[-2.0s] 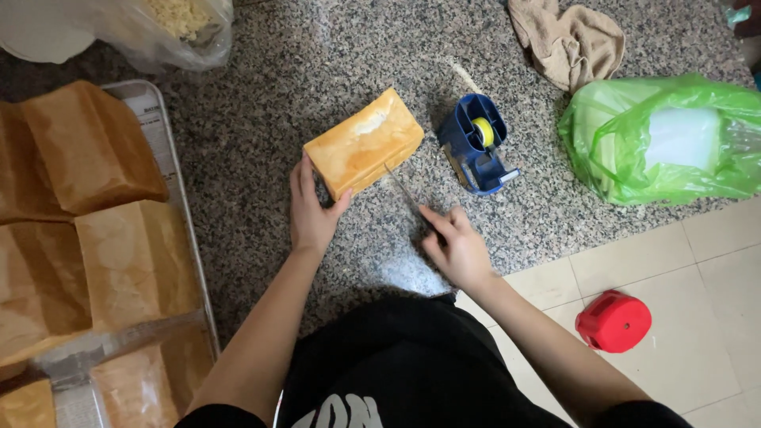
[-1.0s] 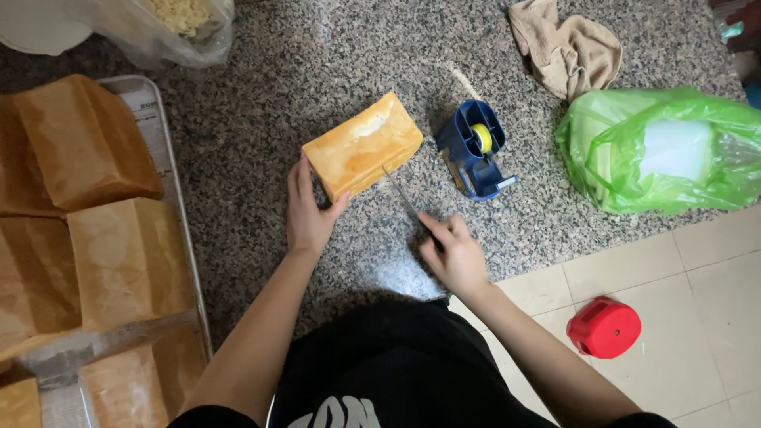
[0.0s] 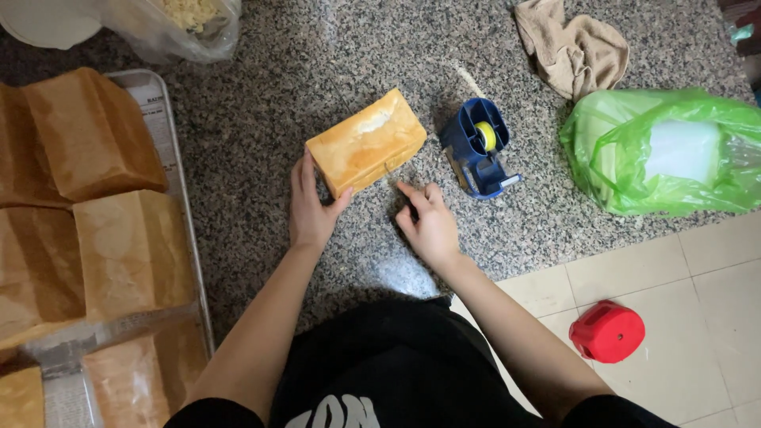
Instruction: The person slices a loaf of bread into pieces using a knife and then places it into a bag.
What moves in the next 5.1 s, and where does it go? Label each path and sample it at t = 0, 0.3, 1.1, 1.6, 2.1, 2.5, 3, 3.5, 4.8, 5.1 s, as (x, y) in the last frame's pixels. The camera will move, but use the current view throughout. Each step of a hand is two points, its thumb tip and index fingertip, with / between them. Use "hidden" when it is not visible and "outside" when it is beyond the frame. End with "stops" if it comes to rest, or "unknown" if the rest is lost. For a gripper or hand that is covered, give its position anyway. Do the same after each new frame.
black-handled bread knife: (390, 175) (406, 198) (405, 198) (390, 177) (402, 190) (398, 185) (393, 179) (407, 200) (387, 172) (406, 198)
right hand: (404, 209)/(396, 185) (429, 245)/(421, 219) (429, 244)/(420, 219) (404, 208)/(396, 184) (420, 231)/(413, 207) (416, 225)/(411, 199) (410, 216)/(404, 193) (433, 252)/(426, 227) (397, 199)/(392, 175) (430, 246)/(422, 224)

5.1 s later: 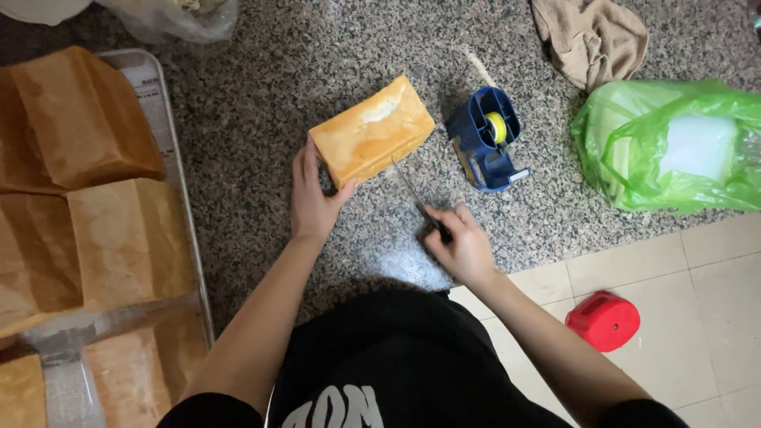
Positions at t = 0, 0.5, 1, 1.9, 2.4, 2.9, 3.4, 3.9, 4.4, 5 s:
black-handled bread knife: (409, 185) (394, 162) (404, 176) (411, 188) stops
blue tape dispenser: (487, 138) (487, 138) (487, 138) (487, 138) (495, 144) (576, 134) (582, 123) (573, 130) (573, 130) (578, 120)
green plastic bag of packaging: (673, 145) (673, 145) (673, 145) (673, 145) (673, 145) (673, 145) (673, 145) (701, 146) (716, 135) (720, 141)
right hand: (433, 234)/(425, 212) (405, 191)/(399, 171) (422, 215)/(417, 195) (482, 206)/(504, 207) (497, 180)/(513, 177) (573, 164)/(591, 165) (583, 148)/(601, 150) (664, 141)/(628, 140) (660, 116)/(636, 112) (563, 157)/(597, 148)

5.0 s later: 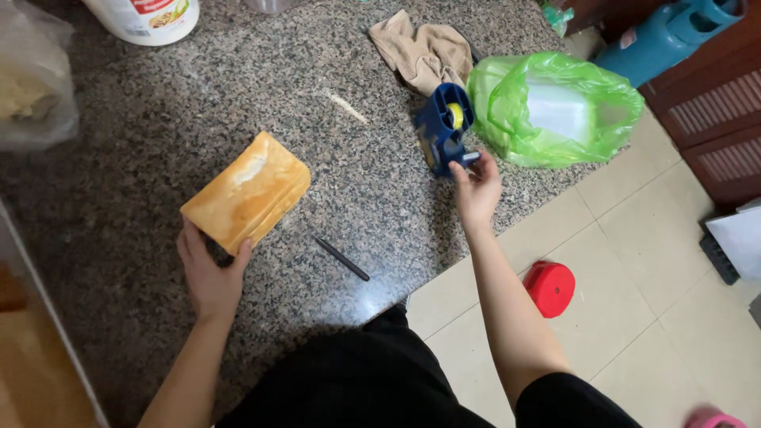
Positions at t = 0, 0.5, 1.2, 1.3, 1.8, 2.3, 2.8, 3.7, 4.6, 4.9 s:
black-handled bread knife: (313, 235) (313, 235) (301, 231) (293, 225) (301, 233) (349, 289) (349, 289) (287, 238) (283, 232) (293, 240)
right hand: (448, 164)/(474, 149) (365, 206)/(375, 196) (329, 264)/(320, 246) (313, 250)/(302, 232) (333, 267)/(321, 248) (259, 228)/(231, 219) (361, 168)/(359, 160) (326, 261)/(315, 238) (325, 253)/(309, 230) (336, 266)/(323, 242)

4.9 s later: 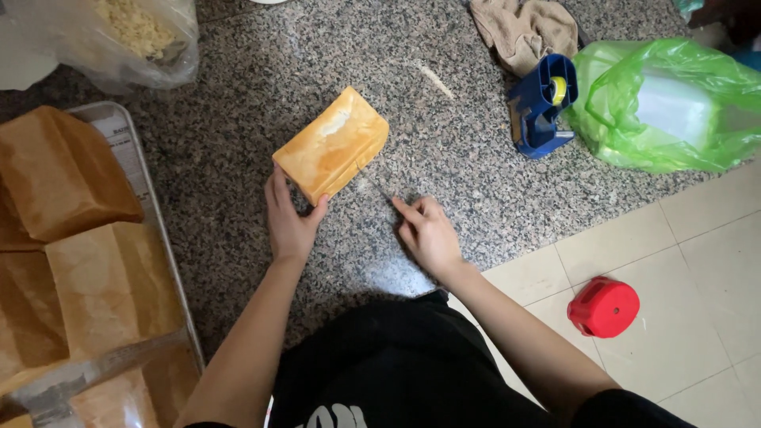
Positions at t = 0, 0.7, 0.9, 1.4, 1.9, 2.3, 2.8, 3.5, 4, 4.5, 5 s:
golden bread loaf: (331, 145) (329, 145) (331, 146) (345, 137) (342, 137) stops
black-handled bread knife: (376, 184) (396, 119) (415, 145) (379, 160) (387, 168) (392, 174) (379, 165) (340, 139) (376, 168) (359, 156) (337, 139)
left hand: (329, 197)/(276, 164) (328, 199)/(270, 166) (331, 205)/(264, 164) (351, 175)/(312, 124) (348, 173)/(313, 125) (346, 173)/(311, 124) (344, 172)/(308, 122) stops
right hand: (404, 226)/(394, 202) (417, 194)/(419, 172) (434, 209)/(437, 189) (396, 207)/(390, 185) (407, 218)/(398, 195) (420, 229)/(412, 210) (397, 208)/(390, 189) (365, 178)/(358, 164) (419, 223)/(410, 205) (399, 208)/(393, 192) (376, 188)/(370, 174)

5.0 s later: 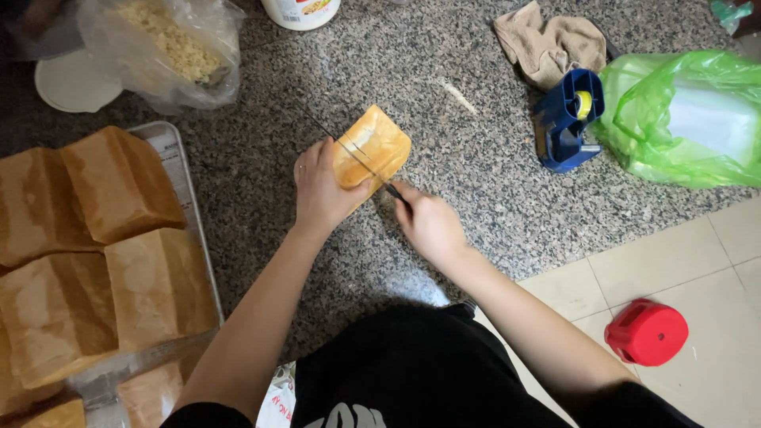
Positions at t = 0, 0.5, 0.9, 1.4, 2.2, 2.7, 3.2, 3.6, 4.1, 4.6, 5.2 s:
golden bread loaf: (364, 155) (363, 154) (364, 155) (363, 154) (361, 156) (358, 159) (355, 167) stops
black-handled bread knife: (353, 157) (387, 188) (349, 154) (397, 197) (390, 195) (366, 171) (396, 205) (373, 184) (392, 203) (375, 185) (393, 204)
left hand: (366, 189)/(332, 141) (366, 192)/(331, 142) (367, 190)/(332, 142) (367, 190)/(331, 143) (366, 190)/(329, 143) (362, 195)/(305, 144) (350, 218)/(306, 183) (351, 217)/(310, 185) (351, 216)/(310, 185) (353, 217)/(313, 185) (351, 218)/(304, 187)
right hand: (398, 203)/(392, 190) (438, 243)/(431, 224) (386, 197)/(381, 184) (447, 250)/(438, 230) (435, 247)/(427, 225) (404, 217)/(400, 204) (441, 256)/(436, 239) (399, 219)/(398, 205) (434, 249)/(428, 233) (396, 214)/(391, 201) (434, 255)/(429, 239)

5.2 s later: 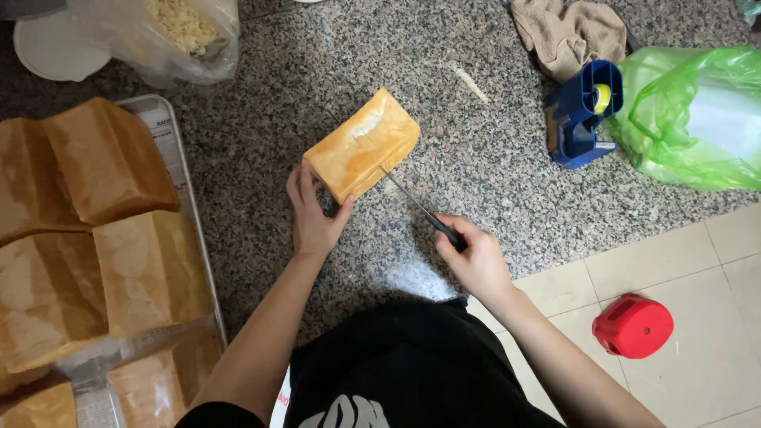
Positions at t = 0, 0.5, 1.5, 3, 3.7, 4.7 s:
black-handled bread knife: (400, 187) (381, 167) (381, 168) (380, 167) (397, 187) (393, 186)
right hand: (439, 241)/(435, 225) (407, 205)/(402, 190) (409, 203)/(403, 190) (404, 204)/(401, 191) (437, 238)/(432, 222) (430, 234)/(427, 219)

